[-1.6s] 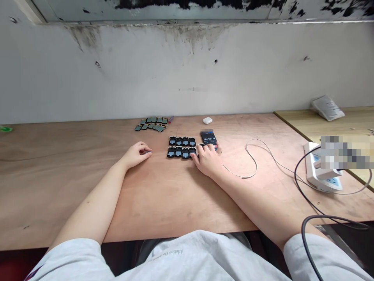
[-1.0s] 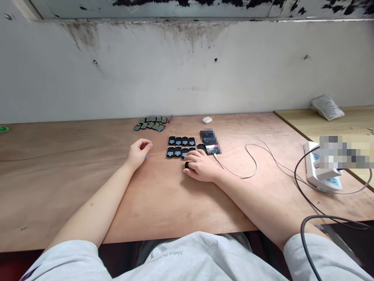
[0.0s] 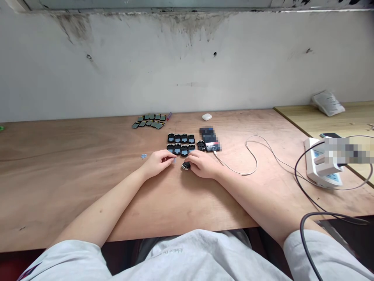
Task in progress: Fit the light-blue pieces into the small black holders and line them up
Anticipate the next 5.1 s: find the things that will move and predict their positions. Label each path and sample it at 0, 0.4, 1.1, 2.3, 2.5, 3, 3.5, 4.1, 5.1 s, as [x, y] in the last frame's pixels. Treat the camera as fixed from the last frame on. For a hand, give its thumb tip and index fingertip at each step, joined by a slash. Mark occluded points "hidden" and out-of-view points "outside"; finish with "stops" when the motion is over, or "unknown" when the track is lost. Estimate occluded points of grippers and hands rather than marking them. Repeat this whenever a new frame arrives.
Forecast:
light-blue piece: [174, 161] [175, 162] [178, 163] hidden hidden hidden [181, 167] stops
left hand: [174, 159]/[177, 158] [176, 160]/[177, 161] [177, 162]/[179, 162] [181, 168]/[182, 170] [179, 174]/[185, 170] [179, 170]/[185, 169] stops
right hand: [192, 164]/[185, 164] [188, 166]/[186, 168] [183, 179]/[182, 171] [185, 171]/[183, 170] stops

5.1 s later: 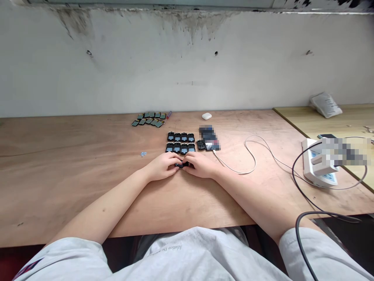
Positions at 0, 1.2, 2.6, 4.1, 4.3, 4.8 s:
small black holder: [182, 165] [182, 164] [182, 164] [161, 143] [160, 144] [164, 137]
left hand: [178, 168]/[184, 166] [178, 167]/[183, 166] [179, 167]/[183, 166] [161, 146]/[160, 146] [160, 147]/[159, 146] [165, 142]/[165, 139]
right hand: [185, 168]/[183, 166] [185, 168]/[183, 165] [185, 168]/[183, 166] [186, 166]/[182, 162] [187, 163]/[184, 162] [190, 153]/[196, 152]

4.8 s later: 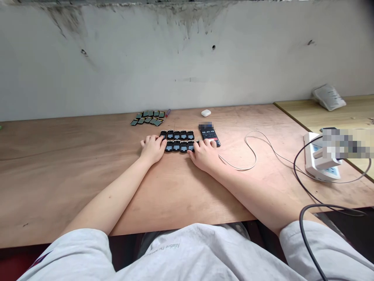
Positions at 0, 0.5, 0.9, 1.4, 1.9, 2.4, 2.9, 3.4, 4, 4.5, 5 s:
small black holder: hidden hidden hidden hidden [183, 160] [183, 162] [183, 162] [184, 161] [184, 162] [157, 140] [163, 144]
light-blue piece: [142, 153] [142, 153] [142, 153] [142, 153] [143, 155] [157, 146] hidden hidden hidden hidden hidden
left hand: [165, 141]/[165, 138] [170, 143]/[169, 136] [171, 144]/[170, 135] [141, 147]/[144, 146] [144, 156]/[141, 156] [158, 148]/[156, 146] [181, 161]/[184, 163] [181, 166]/[186, 163] [181, 166]/[187, 164] [155, 143]/[156, 143] [164, 148]/[163, 148]
right hand: [190, 151]/[196, 149] [189, 152]/[195, 150] [189, 152]/[195, 151] [191, 151]/[196, 151] [188, 162]/[182, 162] [186, 166]/[181, 165] [188, 165]/[188, 165] [186, 164]/[189, 165] [186, 164]/[190, 165] [191, 153]/[188, 150] [190, 148]/[193, 143]

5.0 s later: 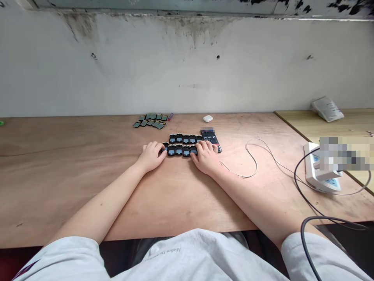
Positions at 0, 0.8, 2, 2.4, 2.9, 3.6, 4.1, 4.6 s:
small black holder: [199, 138] [200, 140] [180, 164] [150, 140] [162, 139] [171, 137] stops
small black holder: [186, 151] [192, 150] stops
small black holder: [193, 150] [193, 150] [193, 150] [193, 150] [193, 150] hidden hidden [183, 168]
light-blue piece: hidden hidden [178, 164] [150, 138] hidden hidden [147, 142] [147, 142]
left hand: [166, 151]/[164, 151] [169, 154]/[170, 150] [179, 166]/[183, 162] [146, 136]/[148, 139] [163, 140]/[163, 142] [171, 143]/[171, 138] [175, 159]/[176, 152] [187, 174]/[185, 165]
right hand: [192, 153]/[194, 147] [190, 152]/[194, 147] [189, 167]/[182, 165] [191, 163]/[187, 163] [191, 163]/[187, 163] [192, 153]/[197, 149] [191, 155]/[197, 154] [186, 167]/[185, 171]

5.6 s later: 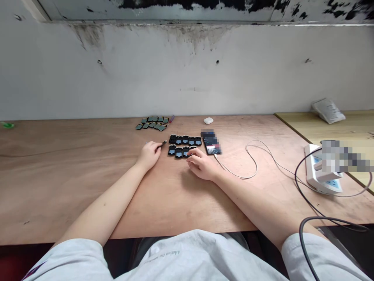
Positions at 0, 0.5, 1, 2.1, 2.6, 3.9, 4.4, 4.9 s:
small black holder: [172, 151] [174, 150] [176, 152] [179, 152] stops
small black holder: [198, 141] [198, 141] [198, 141] [198, 141] [200, 141] [200, 148] [183, 167] [171, 141]
small black holder: [193, 148] [193, 148] [197, 148] hidden hidden hidden [203, 150] [203, 150]
small black holder: [163, 144] [168, 147] [171, 151] stops
light-blue piece: [172, 152] [173, 151] [176, 153] [179, 154] stops
left hand: [160, 147]/[162, 144] [170, 156]/[170, 152] [180, 158]/[173, 154] [175, 137]/[173, 131] [175, 136]/[174, 132] [166, 151]/[169, 150] [182, 174]/[184, 167] [165, 147]/[169, 142]
right hand: [191, 162]/[188, 164] [190, 164]/[186, 163] [188, 164]/[185, 157] [190, 151]/[193, 145] [192, 149]/[197, 149] [190, 157]/[194, 161] [186, 170]/[183, 169] [190, 161]/[185, 154]

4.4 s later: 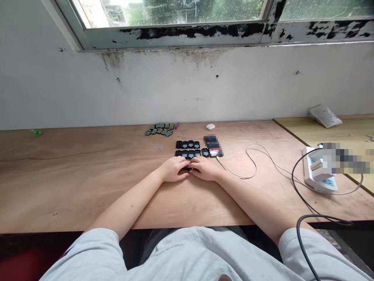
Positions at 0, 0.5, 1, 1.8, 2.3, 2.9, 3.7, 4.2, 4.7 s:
small black holder: [188, 167] [177, 144] [159, 143] [173, 144] [179, 145] stops
small black holder: [205, 152] [205, 152] [205, 152] [205, 152] [201, 161] [197, 172] [162, 145] [172, 152] [178, 155]
left hand: [187, 173]/[189, 168] [172, 150]/[175, 145] [157, 144]/[158, 141] [172, 148]/[174, 144] [174, 149]/[177, 143] [193, 179]/[192, 172] [158, 141]/[160, 143] [173, 156]/[173, 156] [177, 159]/[179, 157]
right hand: [191, 170]/[188, 169] [194, 161]/[190, 155] [195, 164]/[191, 163] [195, 161]/[193, 162] [197, 154]/[201, 155] [192, 164]/[193, 170] [195, 162]/[194, 165] [194, 162]/[193, 165] [197, 154]/[198, 151]

